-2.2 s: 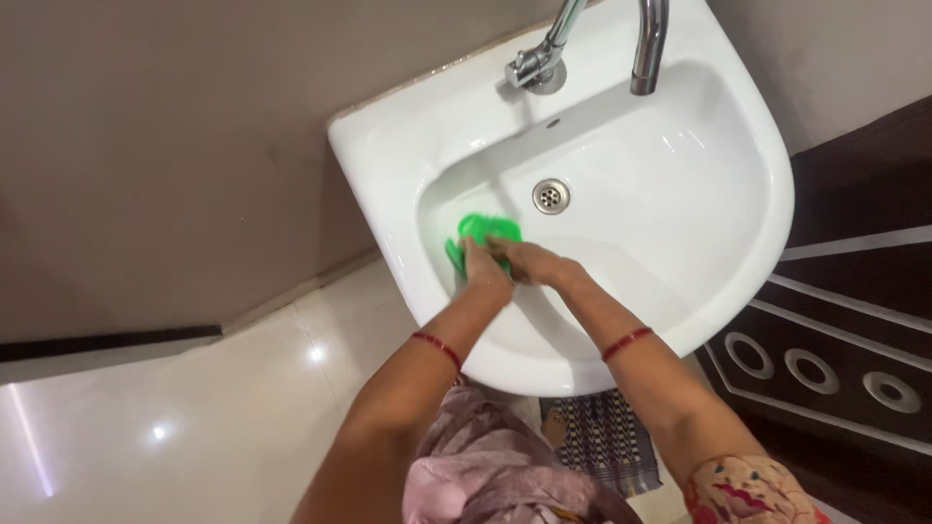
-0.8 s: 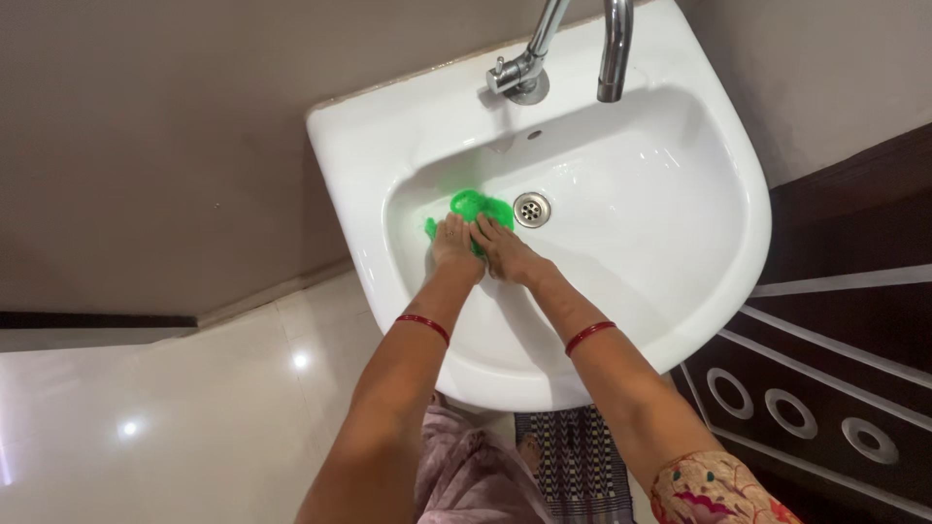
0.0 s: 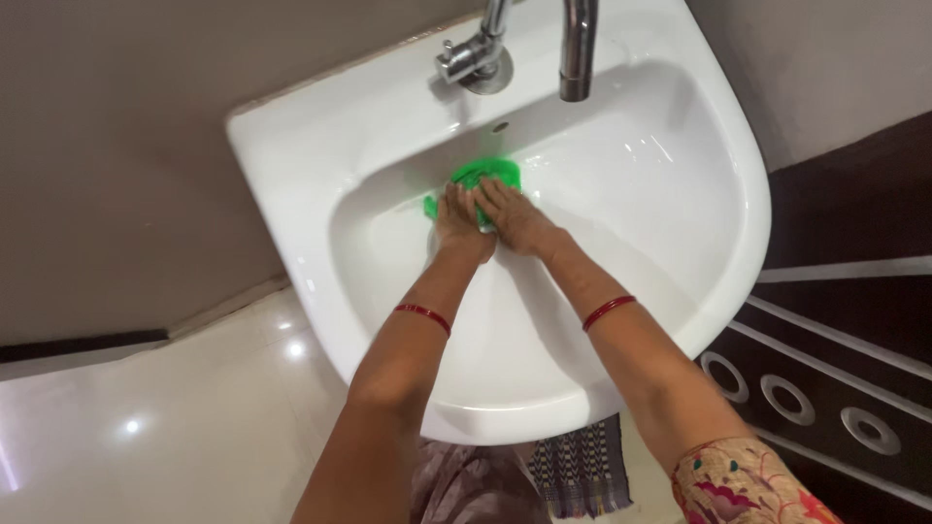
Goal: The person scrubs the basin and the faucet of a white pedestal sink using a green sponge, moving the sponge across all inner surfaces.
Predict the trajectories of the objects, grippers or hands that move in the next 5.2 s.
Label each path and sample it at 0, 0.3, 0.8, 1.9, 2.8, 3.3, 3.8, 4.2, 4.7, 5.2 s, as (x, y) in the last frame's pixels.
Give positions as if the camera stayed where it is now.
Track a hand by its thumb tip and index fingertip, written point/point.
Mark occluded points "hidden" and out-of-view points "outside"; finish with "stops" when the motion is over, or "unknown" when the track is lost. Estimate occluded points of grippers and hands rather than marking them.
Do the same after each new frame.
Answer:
green scrub sponge: (478, 186) (537, 147) (642, 168) (544, 152) (454, 209) (504, 174) (444, 264) (571, 285) (510, 292) (488, 298)
left hand: (493, 231)/(474, 189) (548, 193)/(529, 152) (632, 220)/(628, 180) (547, 199)/(537, 159) (465, 254)/(451, 214) (498, 216)/(492, 177) (450, 308)/(439, 270) (573, 316)/(564, 295) (517, 311)/(508, 295) (481, 302)/(474, 297)
right hand: (496, 229)/(477, 189) (552, 191)/(538, 148) (638, 215)/(639, 174) (553, 200)/(542, 162) (463, 260)/(454, 217) (502, 218)/(494, 175) (467, 304)/(439, 268) (582, 331)/(574, 318) (533, 318)/(524, 312) (520, 315)/(512, 312)

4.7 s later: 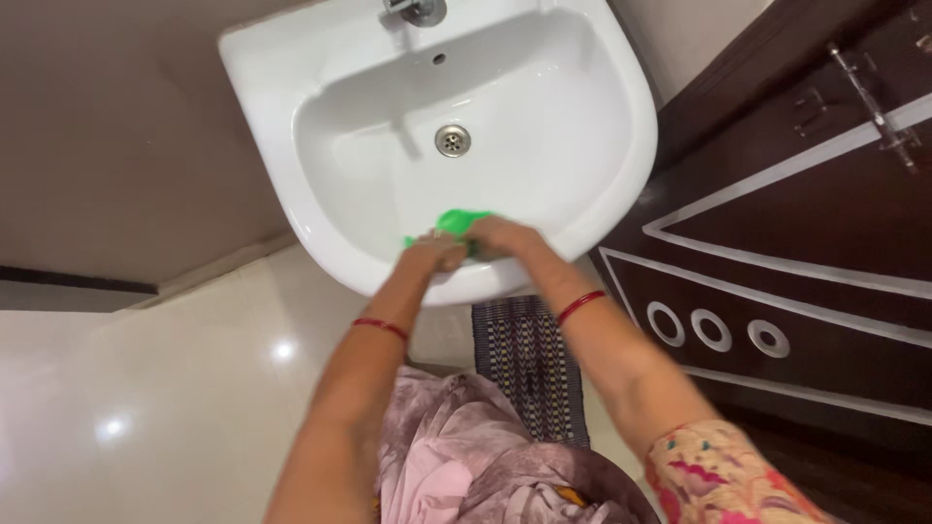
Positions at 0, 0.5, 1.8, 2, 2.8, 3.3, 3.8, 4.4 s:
green scrub sponge: (456, 229) (437, 237) (469, 251) (526, 236) (614, 107) (617, 93) outside outside
left hand: (463, 243)/(456, 234) (430, 238)/(425, 240) (476, 278)/(472, 242) (529, 275)/(521, 230) (611, 143)/(595, 112) (620, 126)/(595, 101) (564, 37)/outside (488, 46)/(476, 3)
right hand: (478, 250)/(471, 247) (467, 249)/(460, 248) (470, 282)/(475, 252) (527, 270)/(527, 239) (613, 115)/(618, 97) (618, 103)/(622, 81) (583, 2)/outside (476, 8)/outside

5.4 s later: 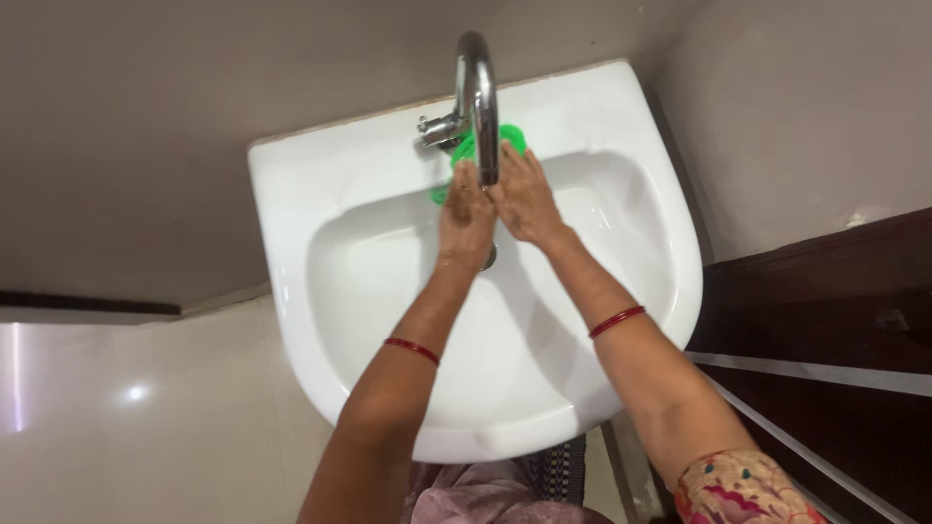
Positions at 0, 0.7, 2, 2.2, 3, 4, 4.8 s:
green scrub sponge: (484, 153) (401, 163) (349, 199) (357, 199) (379, 167) (388, 194) (442, 165)
left hand: (476, 204)/(476, 173) (413, 225)/(394, 163) (338, 255)/(347, 201) (337, 212)/(348, 191) (386, 273)/(370, 169) (397, 268)/(387, 199) (436, 200)/(424, 166)
right hand: (485, 178)/(481, 153) (394, 194)/(404, 160) (348, 265)/(347, 191) (352, 234)/(348, 195) (386, 246)/(378, 160) (387, 242)/(384, 194) (450, 195)/(434, 166)

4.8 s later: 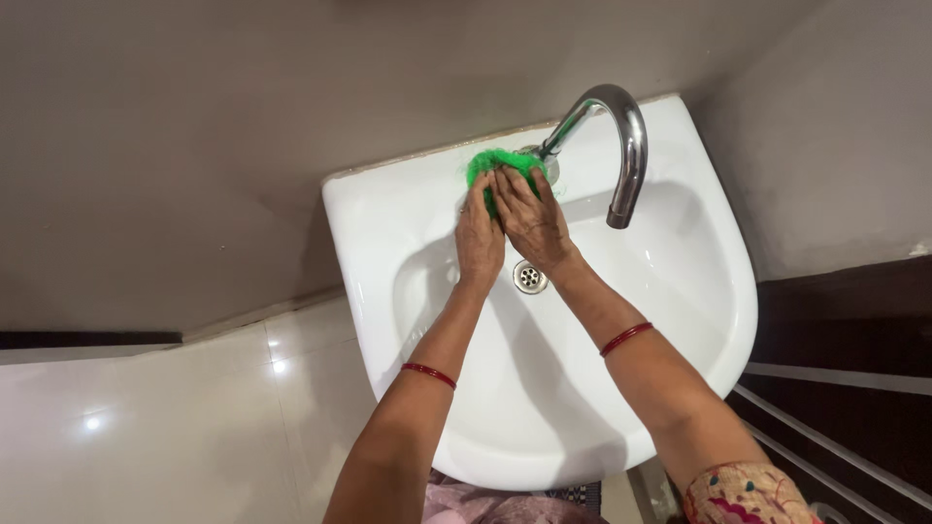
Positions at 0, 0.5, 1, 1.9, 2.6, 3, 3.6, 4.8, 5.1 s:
green scrub sponge: (502, 175) (541, 177) (526, 170) (548, 181) (536, 176) (528, 198) (502, 147) (521, 186) (481, 196)
left hand: (492, 209)/(485, 175) (522, 212)/(528, 183) (516, 217)/(526, 184) (535, 227)/(555, 196) (520, 227)/(540, 187) (514, 233)/(533, 196) (493, 175)/(501, 138) (502, 226)/(518, 190) (464, 233)/(474, 189)
right hand: (507, 205)/(496, 176) (548, 204)/(536, 184) (537, 207)/(528, 188) (565, 219)/(553, 190) (549, 211)/(543, 187) (545, 227)/(532, 204) (503, 182)/(502, 145) (516, 211)/(515, 190) (477, 248)/(476, 195)

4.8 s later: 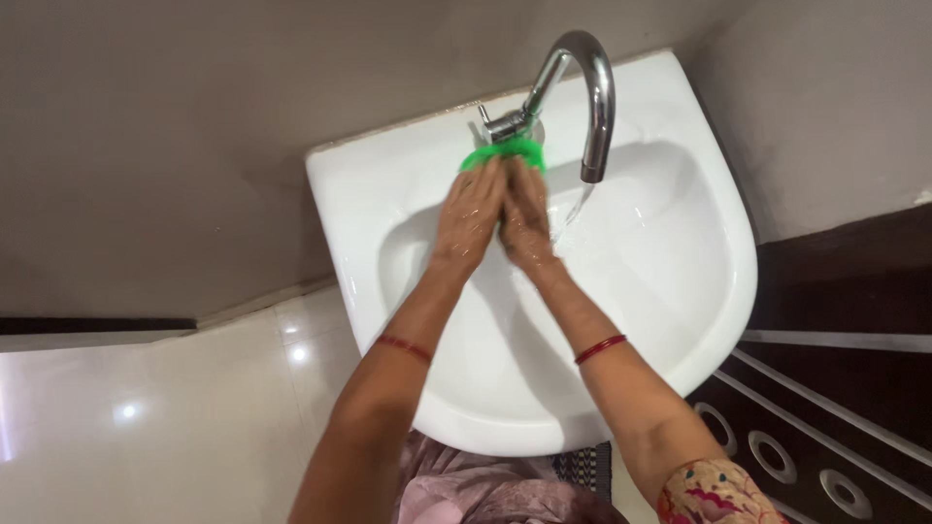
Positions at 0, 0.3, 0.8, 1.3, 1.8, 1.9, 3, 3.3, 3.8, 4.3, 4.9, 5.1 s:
green scrub sponge: (504, 160) (464, 174) (461, 143) (469, 184) (449, 174) (473, 176) (581, 127) (601, 91) (523, 169) (474, 169) (436, 189) (437, 203)
left hand: (489, 204)/(501, 164) (451, 214)/(457, 168) (449, 177)/(450, 123) (447, 213)/(459, 187) (432, 216)/(447, 165) (452, 215)/(470, 166) (573, 192)/(577, 138) (566, 175)/(566, 127) (538, 207)/(538, 162) (450, 203)/(462, 156) (427, 221)/(432, 199) (426, 223)/(435, 211)
right hand: (498, 186)/(497, 164) (466, 228)/(458, 174) (441, 193)/(455, 119) (477, 218)/(463, 189) (464, 205)/(443, 171) (491, 202)/(466, 174) (600, 150)/(579, 124) (592, 136)/(569, 98) (542, 208)/(530, 179) (487, 215)/(454, 182) (449, 222)/(422, 214) (449, 231)/(424, 217)

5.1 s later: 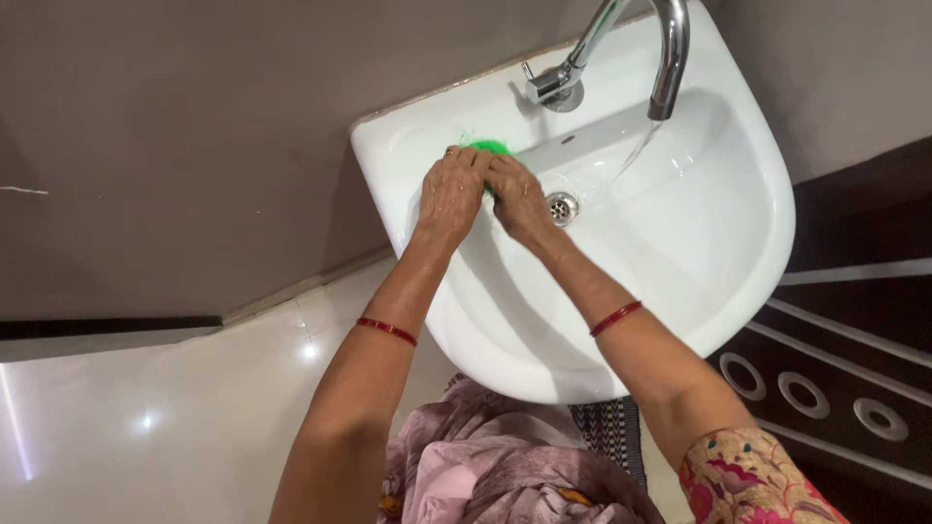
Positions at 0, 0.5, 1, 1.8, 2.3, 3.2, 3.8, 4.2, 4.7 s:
green scrub sponge: (485, 159) (465, 242) (540, 306) (533, 321) (512, 251) (540, 158) (536, 251) (571, 252) (603, 260)
left hand: (473, 180)/(482, 167) (470, 269)/(467, 261) (545, 308)/(531, 305) (520, 311)/(518, 311) (496, 263)/(501, 254) (528, 184)/(532, 180) (546, 255)/(544, 239) (572, 273)/(571, 255) (600, 285)/(593, 272)
right hand: (497, 187)/(473, 173) (477, 286)/(468, 272) (537, 317)/(534, 311) (540, 332)/(530, 310) (521, 267)/(512, 252) (547, 179)/(538, 166) (547, 264)/(544, 243) (587, 285)/(584, 271) (607, 289)/(604, 279)

